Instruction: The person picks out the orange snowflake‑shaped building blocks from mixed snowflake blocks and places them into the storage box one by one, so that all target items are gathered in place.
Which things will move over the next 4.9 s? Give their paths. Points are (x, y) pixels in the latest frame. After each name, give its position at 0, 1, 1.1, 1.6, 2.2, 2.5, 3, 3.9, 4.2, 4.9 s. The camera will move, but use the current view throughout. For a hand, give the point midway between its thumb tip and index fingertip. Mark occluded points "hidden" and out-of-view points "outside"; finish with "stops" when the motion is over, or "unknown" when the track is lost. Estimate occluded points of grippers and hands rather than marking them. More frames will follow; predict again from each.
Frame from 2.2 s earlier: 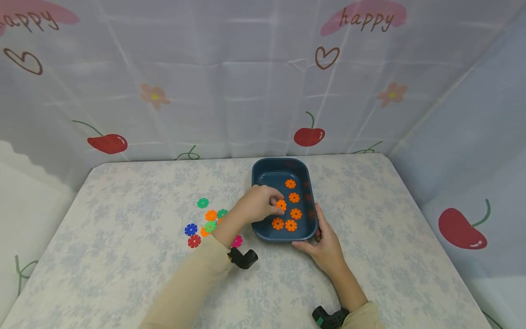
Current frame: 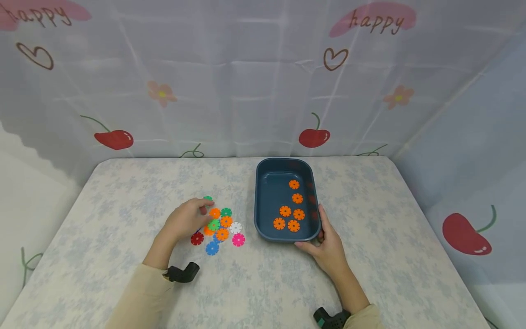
orange snowflake block: (215, 214) (218, 206) (218, 207) (218, 207) (221, 205) (242, 195) (270, 195) (274, 206) (274, 207) (272, 209)
left hand: (217, 212) (222, 208) (222, 208) (222, 209) (226, 206) (245, 196) (274, 195) (280, 210) (278, 210) (280, 204)

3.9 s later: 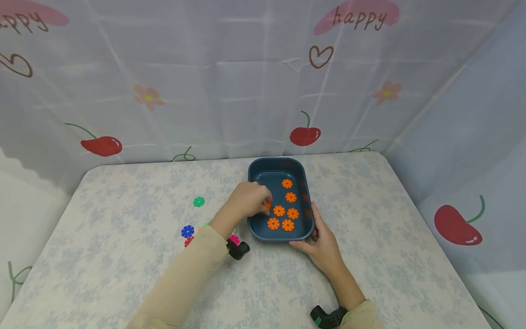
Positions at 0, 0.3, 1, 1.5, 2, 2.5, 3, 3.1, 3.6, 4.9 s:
orange snowflake block: (201, 233) (201, 233) (201, 233) (201, 233) (202, 232) (200, 228) (200, 229) (200, 230) (197, 230) (265, 190)
left hand: (273, 210) (271, 210) (273, 203) (217, 210) (208, 231) (205, 229) (205, 231) (205, 232) (201, 232) (268, 191)

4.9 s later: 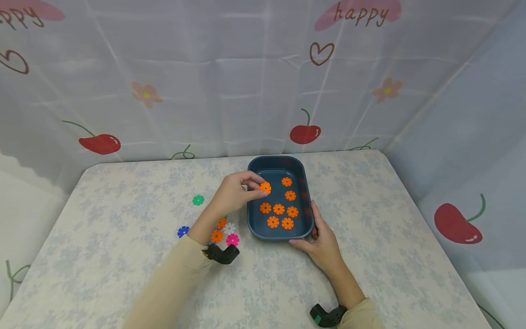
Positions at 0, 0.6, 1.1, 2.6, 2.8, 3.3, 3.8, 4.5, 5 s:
orange snowflake block: (265, 188) (280, 192) (278, 195) stops
left hand: (268, 190) (285, 192) (283, 196) (216, 219) (218, 234) stops

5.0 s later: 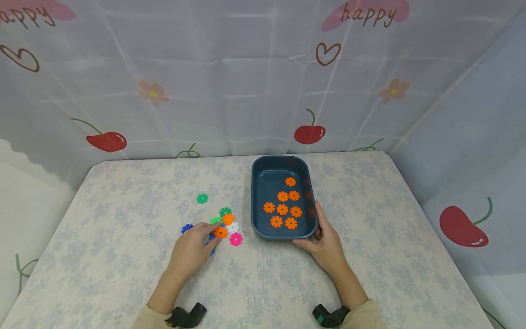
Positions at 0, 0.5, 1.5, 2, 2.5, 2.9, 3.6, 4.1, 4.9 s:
orange snowflake block: (220, 233) (221, 227) (267, 182) (271, 188) (273, 194) stops
left hand: (224, 233) (225, 228) (271, 182) (276, 190) (273, 192) (258, 179) (230, 220) (230, 219) (228, 216)

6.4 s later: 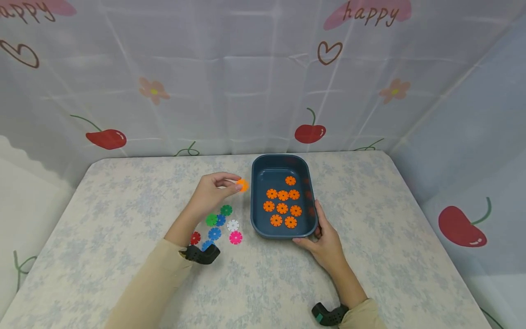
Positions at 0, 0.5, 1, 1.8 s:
orange snowflake block: (242, 186) (276, 173) (281, 180) (281, 184)
left hand: (244, 184) (280, 172) (286, 180) (278, 189)

